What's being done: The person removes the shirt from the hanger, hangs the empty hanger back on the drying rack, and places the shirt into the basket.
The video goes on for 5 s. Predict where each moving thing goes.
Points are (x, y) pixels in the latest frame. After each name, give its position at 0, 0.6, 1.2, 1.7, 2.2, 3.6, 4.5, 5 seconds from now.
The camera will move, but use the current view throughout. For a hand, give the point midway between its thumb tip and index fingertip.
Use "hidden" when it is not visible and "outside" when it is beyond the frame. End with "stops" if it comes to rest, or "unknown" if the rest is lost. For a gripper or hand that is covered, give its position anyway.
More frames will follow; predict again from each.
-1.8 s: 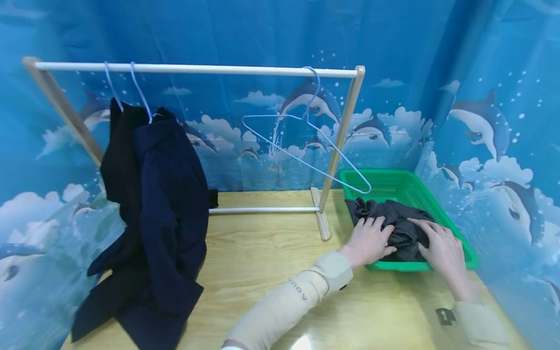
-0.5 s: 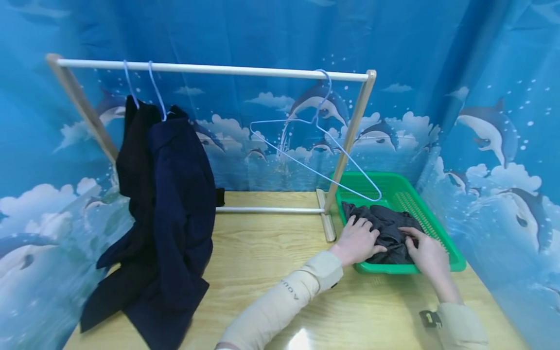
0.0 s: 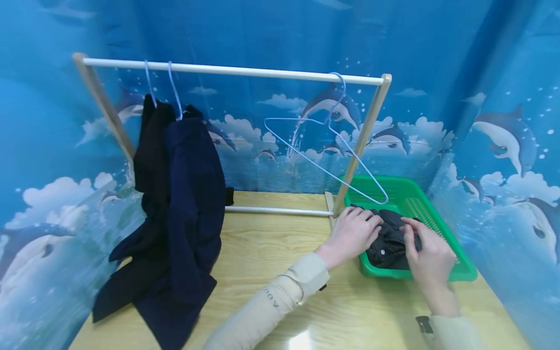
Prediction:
navy blue collared shirt: (194, 219) (194, 219) (194, 219) (194, 219) (193, 222) (211, 216) (248, 219) (269, 243)
light blue wire hanger: (181, 119) (181, 119) (181, 119) (181, 119) (181, 119) (211, 117) (250, 138) (287, 178)
left hand: (381, 224) (325, 205) (230, 163) (164, 155) (170, 166) (170, 172) (161, 173) (155, 174)
right hand: (406, 222) (338, 219) (279, 194) (236, 169) (186, 155) (239, 142) (287, 169) (325, 203)

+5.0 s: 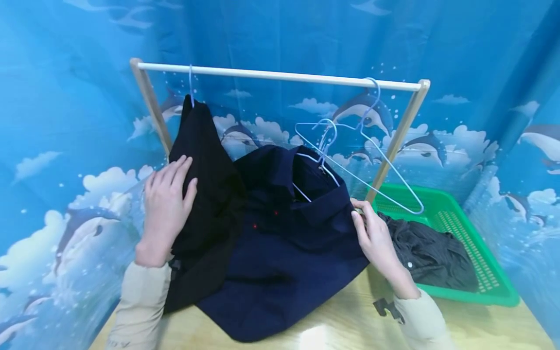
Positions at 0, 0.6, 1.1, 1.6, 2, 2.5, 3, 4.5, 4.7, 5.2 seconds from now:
navy blue collared shirt: (293, 243) (330, 258) (343, 263) (341, 267) (343, 268) (336, 261) (332, 259) (330, 268) (331, 266) (337, 260)
light blue wire hanger: (313, 180) (367, 198) (367, 210) (358, 215) (352, 220) (346, 201) (324, 200) (304, 219) (300, 215) (288, 207)
left hand: (191, 169) (184, 168) (228, 168) (293, 181) (277, 198) (267, 199) (248, 195) (281, 205) (277, 202) (266, 198)
right hand: (352, 208) (415, 232) (422, 237) (414, 236) (410, 235) (405, 212) (380, 212) (360, 222) (370, 217) (396, 208)

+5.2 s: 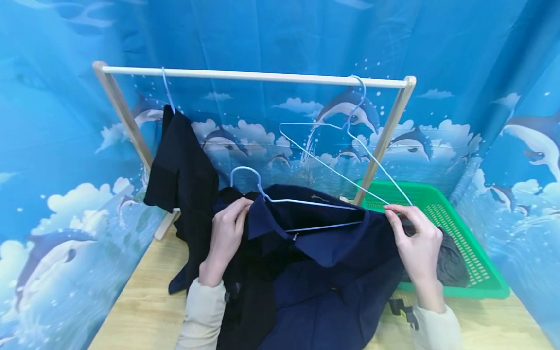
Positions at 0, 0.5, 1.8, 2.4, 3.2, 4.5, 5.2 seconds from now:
navy blue collared shirt: (328, 274) (326, 278) (312, 278) (314, 280) (314, 281) (313, 281) (311, 274)
light blue wire hanger: (276, 216) (282, 216) (281, 218) (297, 234) (302, 233) (344, 222) (389, 207)
left hand: (253, 206) (262, 210) (252, 209) (278, 219) (277, 219) (268, 216) (250, 209)
right hand: (386, 209) (372, 215) (380, 210) (343, 233) (351, 230) (396, 218) (449, 211)

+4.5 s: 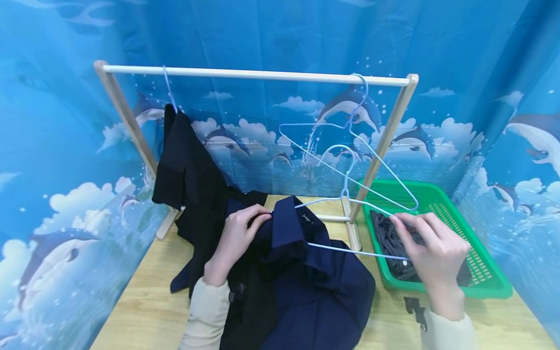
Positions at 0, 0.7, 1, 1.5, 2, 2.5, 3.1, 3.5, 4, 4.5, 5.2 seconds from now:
navy blue collared shirt: (315, 280) (312, 273) (312, 273) (311, 274) (309, 274) (311, 273) (307, 282) (308, 290) (308, 290) (319, 276) (334, 275)
light blue wire hanger: (346, 222) (391, 206) (373, 200) (346, 157) (324, 135) (317, 146) stops
left hand: (270, 216) (252, 209) (253, 209) (255, 210) (257, 211) (258, 212) (273, 217) (292, 228) (293, 226) (274, 221) (238, 245)
right hand: (398, 217) (452, 211) (426, 207) (389, 177) (359, 146) (348, 158) (292, 212) (290, 232) (309, 226) (362, 213) (438, 212)

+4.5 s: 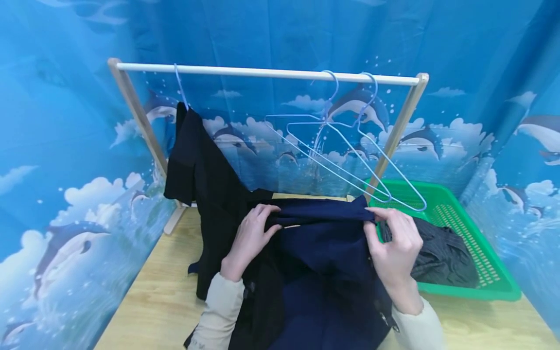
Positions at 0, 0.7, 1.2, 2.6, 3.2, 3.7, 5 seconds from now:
navy blue collared shirt: (326, 274) (341, 273) (329, 275) (311, 278) (322, 257) (321, 240) (306, 255)
left hand: (281, 219) (244, 242) (244, 236) (281, 273) (290, 238) (291, 244) (293, 255)
right hand: (370, 212) (447, 212) (402, 224) (332, 296) (341, 239) (324, 233) (315, 263)

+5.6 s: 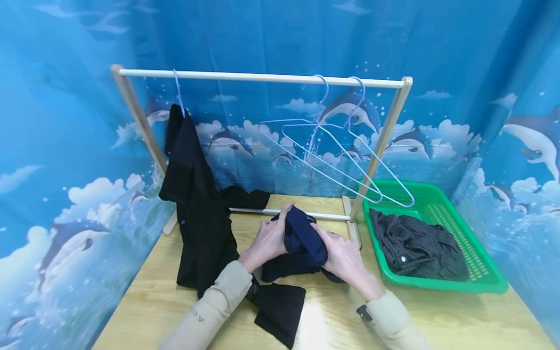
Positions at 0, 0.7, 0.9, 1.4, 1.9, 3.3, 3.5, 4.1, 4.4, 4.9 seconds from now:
navy blue collared shirt: (303, 245) (369, 232) (402, 238) (441, 226) (421, 223) stops
left hand: (295, 225) (362, 225) (395, 229) (424, 221) (403, 227) (405, 231) (402, 227) (365, 224) (343, 222) (303, 206)
right hand: (314, 241) (379, 230) (414, 233) (453, 217) (422, 237) (404, 232) (408, 231) (390, 234) (367, 233) (330, 223)

